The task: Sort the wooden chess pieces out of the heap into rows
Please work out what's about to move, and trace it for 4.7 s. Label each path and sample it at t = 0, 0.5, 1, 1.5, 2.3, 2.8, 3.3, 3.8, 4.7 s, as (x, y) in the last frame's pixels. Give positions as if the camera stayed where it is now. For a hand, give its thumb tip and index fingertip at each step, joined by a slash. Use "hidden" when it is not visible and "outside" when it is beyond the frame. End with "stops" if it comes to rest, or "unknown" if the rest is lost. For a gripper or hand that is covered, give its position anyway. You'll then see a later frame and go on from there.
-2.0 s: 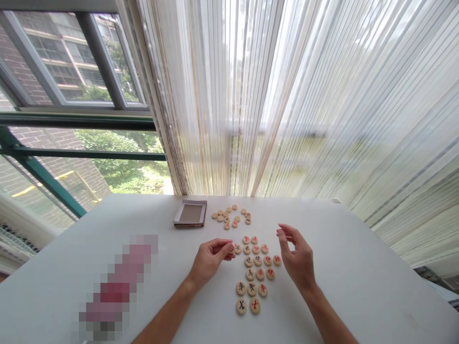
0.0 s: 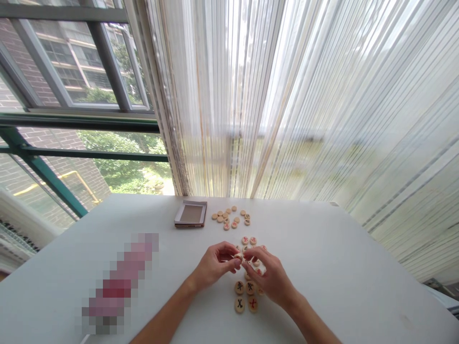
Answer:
round wooden chess piece with red character: (239, 257) (241, 238) (243, 224) (244, 231) stops
left hand: (240, 260)/(238, 255) (234, 238)/(229, 236) (249, 223)/(248, 224) (245, 228)/(245, 228) (246, 230)/(245, 231) (246, 229)/(246, 231) (235, 217)/(237, 214) (239, 223)/(241, 218) (238, 234)/(240, 228)
right hand: (247, 262)/(244, 257) (276, 232)/(273, 230) (279, 228)/(276, 228) (278, 228)/(275, 229) (278, 228)/(275, 229) (278, 228)/(274, 229) (278, 229)/(274, 230) (277, 228)/(274, 230) (264, 240)/(260, 238)

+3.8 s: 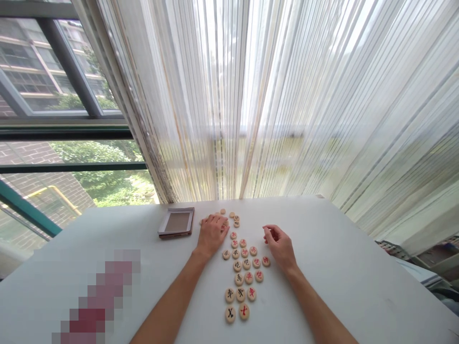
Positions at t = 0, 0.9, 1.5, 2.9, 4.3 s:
round wooden chess piece with black character: hidden (223, 235) (228, 264) (228, 270) (223, 264)
left hand: (228, 226)/(230, 220) (226, 239)/(228, 232) (225, 263)/(228, 259) (229, 279)/(230, 265) (225, 273)/(224, 261)
right hand: (266, 228)/(263, 229) (253, 241)/(249, 240) (231, 271)/(226, 263) (231, 272)/(229, 272) (238, 259)/(237, 257)

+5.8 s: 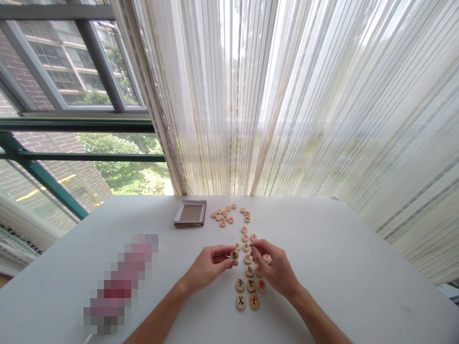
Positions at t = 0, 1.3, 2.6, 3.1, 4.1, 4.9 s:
round wooden chess piece with black character: (235, 255) (240, 261) (228, 245) (229, 248) (238, 266) (231, 276)
left hand: (235, 261)/(238, 248) (239, 267)/(242, 256) (226, 244)/(229, 239) (231, 252)/(234, 241) (240, 272)/(240, 265) (236, 271)/(233, 268)
right hand: (253, 248)/(250, 248) (244, 260)/(237, 257) (273, 232)/(270, 231) (264, 238)/(260, 239) (241, 264)/(238, 266) (253, 249)/(249, 249)

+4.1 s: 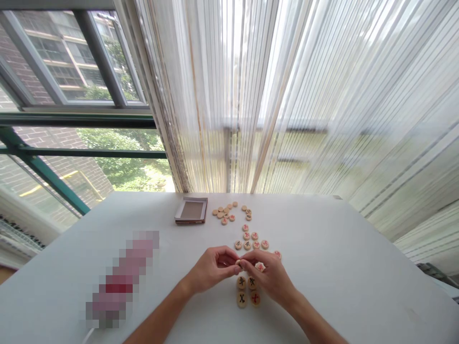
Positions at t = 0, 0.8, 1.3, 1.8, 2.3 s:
round wooden chess piece with black character: (239, 264) (232, 274) (231, 280) stops
left hand: (242, 270)/(241, 263) (237, 269)/(234, 265) (235, 281)/(233, 278) stops
right hand: (242, 262)/(239, 264) (254, 247)/(251, 247) stops

